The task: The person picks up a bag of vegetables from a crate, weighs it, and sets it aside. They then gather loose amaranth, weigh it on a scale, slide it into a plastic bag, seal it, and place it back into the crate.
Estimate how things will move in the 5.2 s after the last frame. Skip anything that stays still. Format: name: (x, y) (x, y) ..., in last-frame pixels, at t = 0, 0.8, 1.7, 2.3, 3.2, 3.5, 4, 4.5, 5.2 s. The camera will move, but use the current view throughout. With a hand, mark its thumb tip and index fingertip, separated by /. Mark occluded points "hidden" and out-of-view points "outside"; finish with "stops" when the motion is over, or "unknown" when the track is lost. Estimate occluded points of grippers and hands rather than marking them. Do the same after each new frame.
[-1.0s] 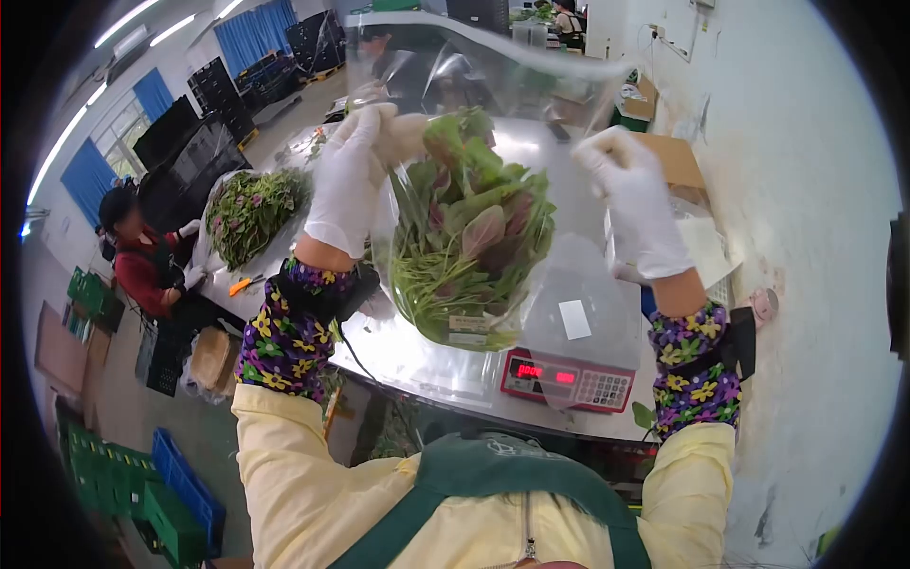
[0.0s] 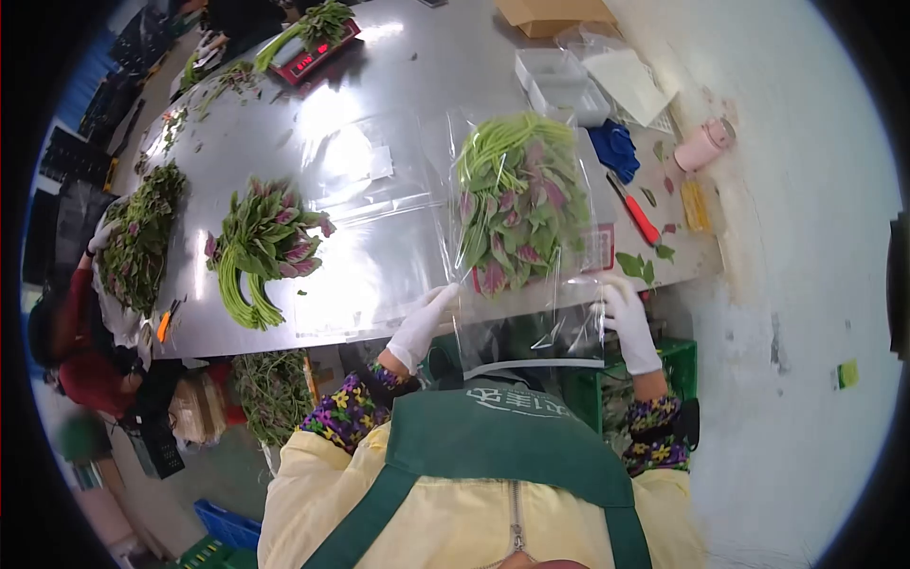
clear plastic bag of amaranth: (520, 213) (513, 222) (496, 237) (512, 224) (526, 194) (523, 196) (524, 192) (522, 193) (524, 127)
left hand: (446, 290)/(457, 290) (451, 329)/(465, 337) (441, 345)/(457, 349) (424, 299)/(425, 261) (446, 248)/(452, 258) (445, 229)/(449, 247) (541, 258)/(556, 212) (496, 221)/(484, 182) (509, 230)/(509, 201)
right hand: (612, 290)/(604, 286) (608, 360)/(604, 359) (443, 373)/(448, 366) (592, 377)/(603, 352) (584, 266)/(576, 268) (590, 246)/(579, 264) (585, 243)/(578, 261) (540, 240)/(553, 203) (568, 131)/(562, 99)

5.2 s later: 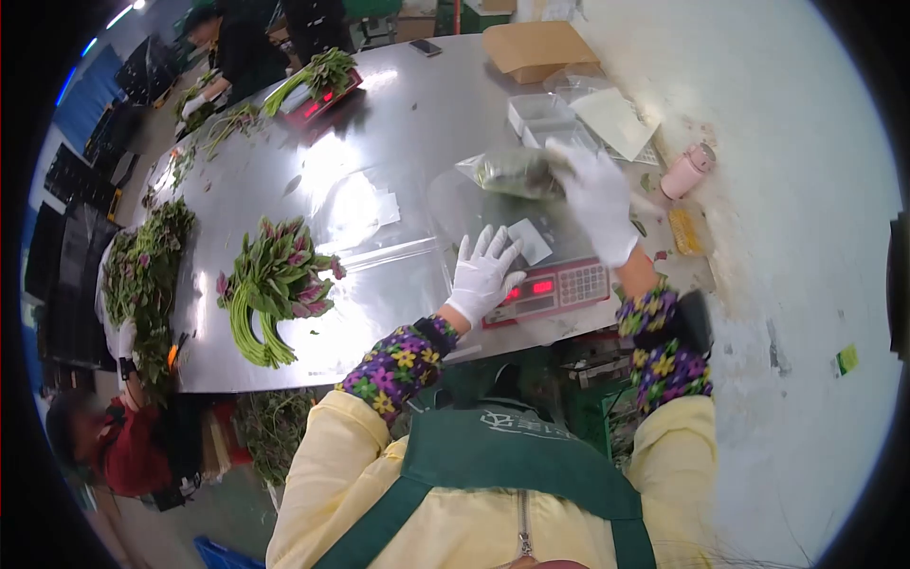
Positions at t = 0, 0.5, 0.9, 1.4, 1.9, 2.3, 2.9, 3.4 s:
clear plastic bag of amaranth: (523, 174) (602, 226) (546, 294) (579, 362) (688, 450) (668, 496) (655, 481) (667, 454)
left hand: (512, 268)/(510, 241) (503, 235)/(489, 192) (485, 303)/(501, 282) (513, 350)/(523, 337) (627, 421)/(622, 415) (625, 423)/(616, 418) (621, 427)/(612, 424) (480, 392)/(479, 384)
right hand: (561, 174)/(554, 146) (607, 137)/(611, 133) (685, 251)/(692, 216) (594, 393)/(588, 375) (676, 476)/(676, 468) (661, 485)/(658, 481) (643, 454)/(656, 460) (668, 435)/(676, 429)

